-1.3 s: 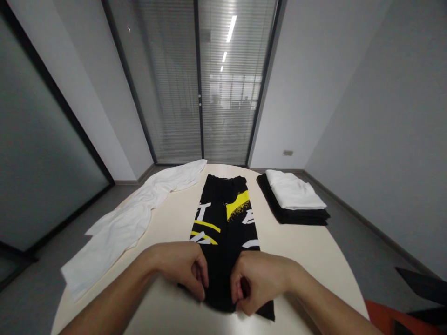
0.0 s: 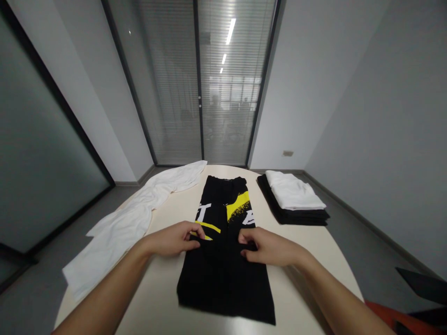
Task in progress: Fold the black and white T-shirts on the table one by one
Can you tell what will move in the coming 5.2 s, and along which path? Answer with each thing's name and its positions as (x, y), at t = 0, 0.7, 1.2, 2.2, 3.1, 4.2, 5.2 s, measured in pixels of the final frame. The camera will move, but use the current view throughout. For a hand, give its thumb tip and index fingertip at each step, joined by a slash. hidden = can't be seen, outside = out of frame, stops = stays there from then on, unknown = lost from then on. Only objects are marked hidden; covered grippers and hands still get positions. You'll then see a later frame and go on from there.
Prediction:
black T-shirt with yellow and white print: (225, 240) (225, 241) (225, 239) (225, 238) (225, 217) (227, 207) (229, 258)
left hand: (202, 246)/(203, 243) (208, 248)/(209, 240) (204, 250)/(205, 242) (202, 237)/(204, 234) (204, 187)/(202, 179) (209, 238)/(215, 218) (210, 227)/(214, 220)
right hand: (245, 255)/(245, 250) (244, 263)/(240, 246) (238, 253)/(241, 243) (239, 246)/(229, 234) (228, 186)/(226, 186) (228, 251)/(224, 236) (238, 238)/(238, 239)

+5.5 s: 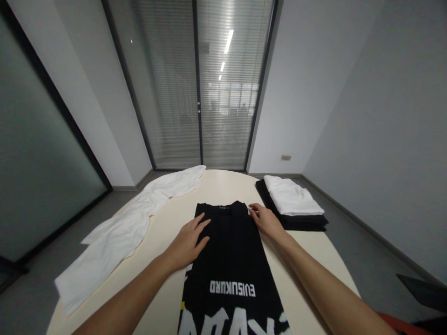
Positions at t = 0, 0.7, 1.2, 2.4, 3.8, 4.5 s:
black T-shirt with yellow and white print: (229, 265) (228, 265) (228, 264) (227, 264) (227, 251) (227, 252)
left hand: (206, 238)/(211, 221) (204, 234)/(208, 220) (201, 226)/(204, 220) (202, 217)/(201, 214) (198, 218)/(198, 208) (217, 242)/(219, 220)
right hand: (250, 210)/(247, 207) (242, 202)/(239, 202) (240, 219)/(246, 220) (229, 217)/(228, 217) (245, 207)/(243, 203) (221, 248)/(219, 220)

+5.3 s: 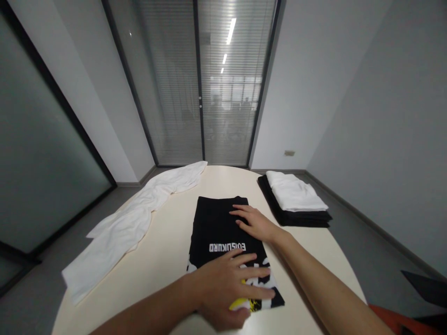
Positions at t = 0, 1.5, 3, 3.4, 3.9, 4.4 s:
black T-shirt with yellow and white print: (228, 248) (228, 248) (227, 248) (226, 233) (227, 239) (228, 253)
left hand: (250, 317)/(274, 297) (203, 211)/(203, 203) (201, 203)/(201, 202) (203, 190)/(203, 186) (202, 205)/(204, 199) (189, 269)/(197, 266)
right hand: (238, 222)/(229, 213) (244, 205)/(242, 195) (242, 202)/(240, 199) (244, 191)/(241, 186) (258, 209)/(249, 198) (275, 272)/(259, 262)

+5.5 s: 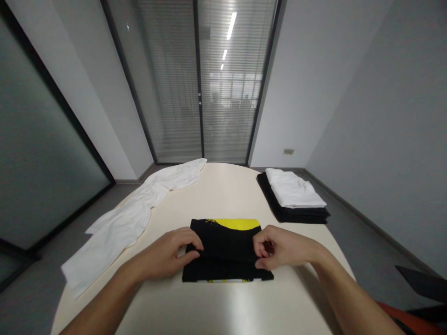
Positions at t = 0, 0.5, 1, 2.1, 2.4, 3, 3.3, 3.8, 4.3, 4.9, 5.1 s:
black T-shirt with yellow and white print: (226, 249) (226, 248) (227, 250) (229, 247) (233, 238) (233, 237) (234, 236) (235, 236) (240, 228) (246, 210) (259, 197)
left hand: (198, 253)/(201, 254) (208, 255)/(214, 242) (212, 262)/(220, 240) (203, 221)/(204, 226) (204, 229)/(211, 219) (217, 244)/(226, 222) (217, 243)/(225, 223) (216, 242)/(226, 221) (226, 248)/(232, 228) (213, 230)/(214, 212) (213, 230)/(214, 213)
right hand: (259, 268)/(265, 262) (241, 256)/(235, 240) (236, 288)/(220, 232) (244, 213)/(245, 212) (230, 201)/(230, 195) (231, 206)/(229, 199) (247, 201)/(250, 201) (244, 223)/(257, 233) (249, 208)/(253, 211) (250, 191)/(252, 187) (257, 177)/(259, 174)

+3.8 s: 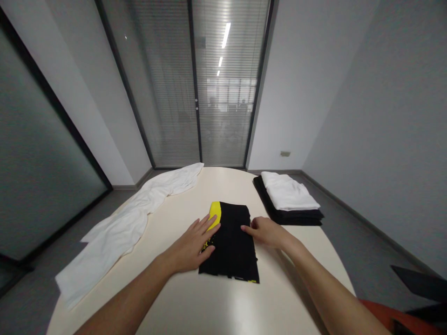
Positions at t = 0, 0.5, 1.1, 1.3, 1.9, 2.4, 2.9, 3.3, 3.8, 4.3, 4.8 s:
black T-shirt with yellow and white print: (230, 240) (236, 232) (241, 214) (254, 200) (288, 181) (289, 189) stops
plain white T-shirt: (126, 221) (126, 221) (126, 221) (126, 221) (126, 221) (126, 221) (126, 221) (126, 221) (130, 223) (167, 233) (178, 235)
left hand: (213, 246)/(222, 225) (222, 252)/(228, 232) (209, 234)/(211, 216) (209, 235)/(210, 217) (209, 234)/(209, 215) (209, 234)/(209, 216) (209, 234)/(210, 216) (164, 212)/(160, 202) (158, 213)/(164, 210) (200, 231)/(202, 233) (213, 251)/(224, 235)
right hand: (240, 226)/(253, 237) (245, 211)/(249, 214) (245, 194)/(247, 191) (252, 181)/(254, 177) (288, 169)/(292, 169) (269, 178)/(272, 171) (260, 178)/(257, 177) (233, 209)/(231, 207) (234, 211)/(231, 206) (232, 214)/(226, 203) (230, 213)/(228, 214)

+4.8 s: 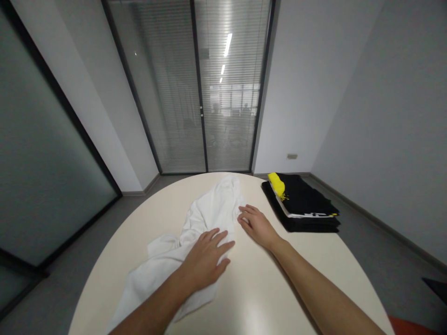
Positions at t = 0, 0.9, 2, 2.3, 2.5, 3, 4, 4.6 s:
plain white T-shirt: (190, 244) (186, 234) (181, 228) (184, 230) (186, 234) (188, 234) (192, 236) (199, 237)
left hand: (226, 260)/(236, 244) (198, 218)/(199, 206) (168, 204)/(166, 198) (190, 222)/(182, 203) (191, 223)/(192, 210) unknown
right hand: (241, 220)/(239, 222) (249, 207)/(244, 204) (238, 229)/(231, 222) (238, 229)/(231, 221) (241, 221)/(236, 214) (241, 224)/(238, 219) (266, 201)/(264, 199) (256, 213)/(253, 200)

